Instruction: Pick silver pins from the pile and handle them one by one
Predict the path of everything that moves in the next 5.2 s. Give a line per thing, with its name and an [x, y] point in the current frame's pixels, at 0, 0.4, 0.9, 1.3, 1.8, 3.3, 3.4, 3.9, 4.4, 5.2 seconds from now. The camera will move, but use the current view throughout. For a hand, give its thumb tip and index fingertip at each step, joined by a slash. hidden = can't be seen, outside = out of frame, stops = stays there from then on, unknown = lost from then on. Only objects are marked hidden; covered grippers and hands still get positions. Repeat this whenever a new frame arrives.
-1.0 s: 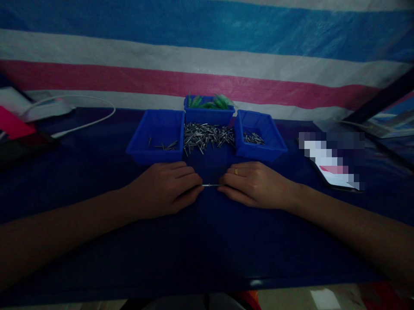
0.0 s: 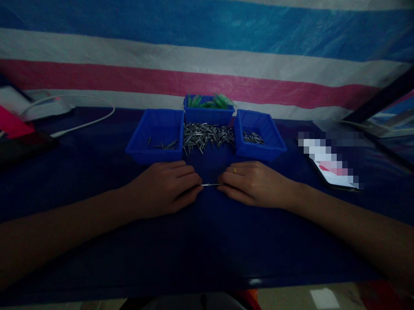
silver metal pin: [210, 184] [210, 185] [210, 184] [210, 184] [210, 183] [212, 189] [212, 188] [212, 193] [211, 188] [211, 188]
left hand: [202, 187]/[196, 190] [202, 187]/[196, 188] [202, 187]/[198, 188] [202, 188]/[198, 188] [201, 186]/[198, 187] [202, 187]/[201, 187] [201, 187]/[201, 188] [200, 198]/[203, 198] [202, 189]/[199, 189] [202, 189]/[199, 190]

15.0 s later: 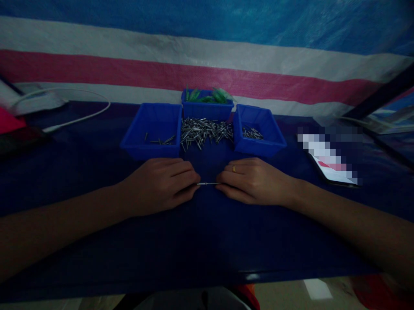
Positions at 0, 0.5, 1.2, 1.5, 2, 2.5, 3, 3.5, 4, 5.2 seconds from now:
silver metal pin: [206, 183] [207, 183] [209, 183] [209, 182] [203, 170] [206, 173] [206, 174] [209, 156] hidden hidden
left hand: [198, 184]/[195, 185] [198, 184]/[195, 185] [198, 184]/[193, 186] [198, 183]/[193, 186] [193, 172]/[189, 174] [193, 174]/[193, 173] [196, 176]/[195, 174] [195, 177]/[200, 164] [196, 178]/[197, 176] [194, 181]/[202, 175]
right hand: [218, 187]/[221, 186] [218, 188]/[221, 186] [218, 186]/[221, 185] [218, 187]/[220, 186] [218, 183]/[221, 182] [221, 180]/[217, 174] [219, 191]/[212, 185] [222, 176]/[212, 171] [239, 139]/[240, 110] [216, 177]/[206, 161]

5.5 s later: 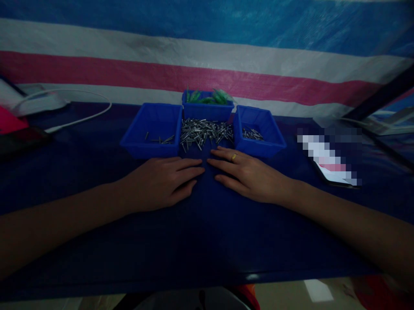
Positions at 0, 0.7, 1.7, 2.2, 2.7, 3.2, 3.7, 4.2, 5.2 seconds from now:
left hand: [194, 181]/[203, 172] [195, 179]/[201, 163] [194, 179]/[201, 163] [194, 179]/[200, 164] [195, 180]/[200, 164] [195, 180]/[200, 165] [194, 180]/[200, 165] [194, 180]/[200, 165] [193, 180]/[192, 178]

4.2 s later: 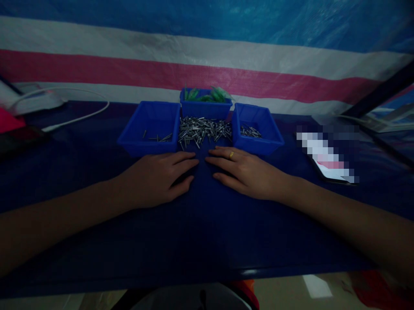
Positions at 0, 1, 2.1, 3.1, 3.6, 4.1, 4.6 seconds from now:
left hand: [192, 178]/[198, 163] [191, 178]/[190, 176] [190, 178]/[189, 175] [192, 181]/[190, 181] [194, 181]/[192, 181] [195, 177]/[190, 181] [195, 179]/[187, 183]
right hand: [214, 175]/[204, 161] [207, 156]/[205, 157] [204, 144]/[203, 145] [211, 183]/[214, 185] [214, 184]/[214, 186] [208, 185]/[212, 183] [207, 185]/[213, 182]

